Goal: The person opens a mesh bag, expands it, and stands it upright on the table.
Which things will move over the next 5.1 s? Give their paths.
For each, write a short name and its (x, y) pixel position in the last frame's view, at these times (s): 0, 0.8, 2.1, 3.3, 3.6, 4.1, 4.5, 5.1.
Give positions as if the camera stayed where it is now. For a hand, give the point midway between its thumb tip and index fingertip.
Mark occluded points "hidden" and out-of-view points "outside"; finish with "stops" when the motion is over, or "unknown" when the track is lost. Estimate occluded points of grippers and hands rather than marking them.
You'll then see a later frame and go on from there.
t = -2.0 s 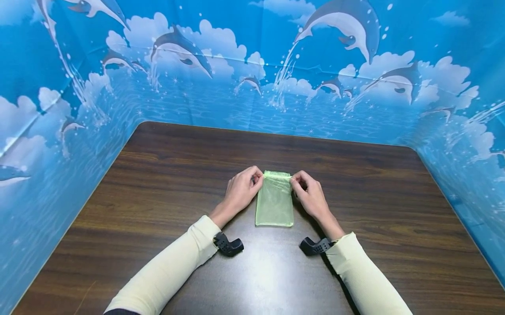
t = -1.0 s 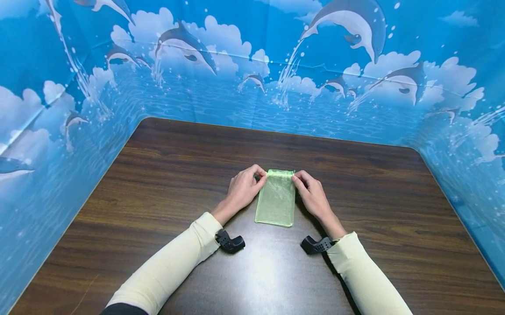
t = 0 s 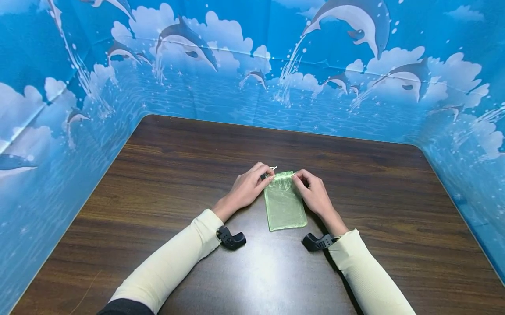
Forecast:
green mesh drawstring bag: (284, 201) (285, 207) (285, 212) (280, 212) (281, 210) (284, 212) (289, 213) (283, 215)

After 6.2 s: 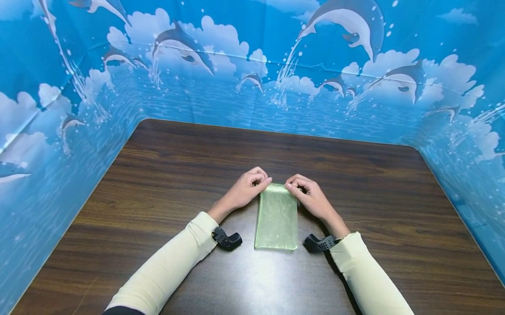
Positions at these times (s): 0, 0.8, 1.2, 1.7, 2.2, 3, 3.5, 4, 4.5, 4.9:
green mesh drawstring bag: (277, 217) (277, 203) (277, 202) (273, 192) (276, 191) (277, 191) (278, 193) (277, 198) stops
left hand: (260, 185) (255, 176) (261, 182) (258, 174) (260, 174) (260, 176) stops
right hand: (284, 191) (291, 182) (289, 179) (297, 170) (286, 179) (286, 181) stops

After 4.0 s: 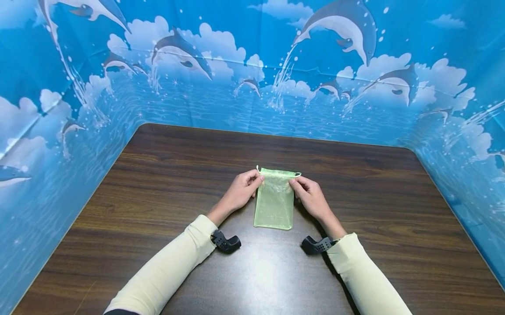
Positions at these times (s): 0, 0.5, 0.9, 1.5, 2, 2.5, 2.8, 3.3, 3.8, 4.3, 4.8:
green mesh drawstring bag: (275, 199) (276, 200) (277, 201) (276, 200) (277, 201) (281, 195) (273, 192) (274, 190) (283, 185) (281, 180) (278, 179)
left hand: (259, 181) (257, 180) (259, 181) (258, 181) (259, 183) (260, 189) (257, 184) (262, 183) (274, 195) stops
right hand: (285, 185) (285, 186) (287, 183) (287, 183) (287, 182) (293, 175) (297, 174) (270, 209) (273, 197) stops

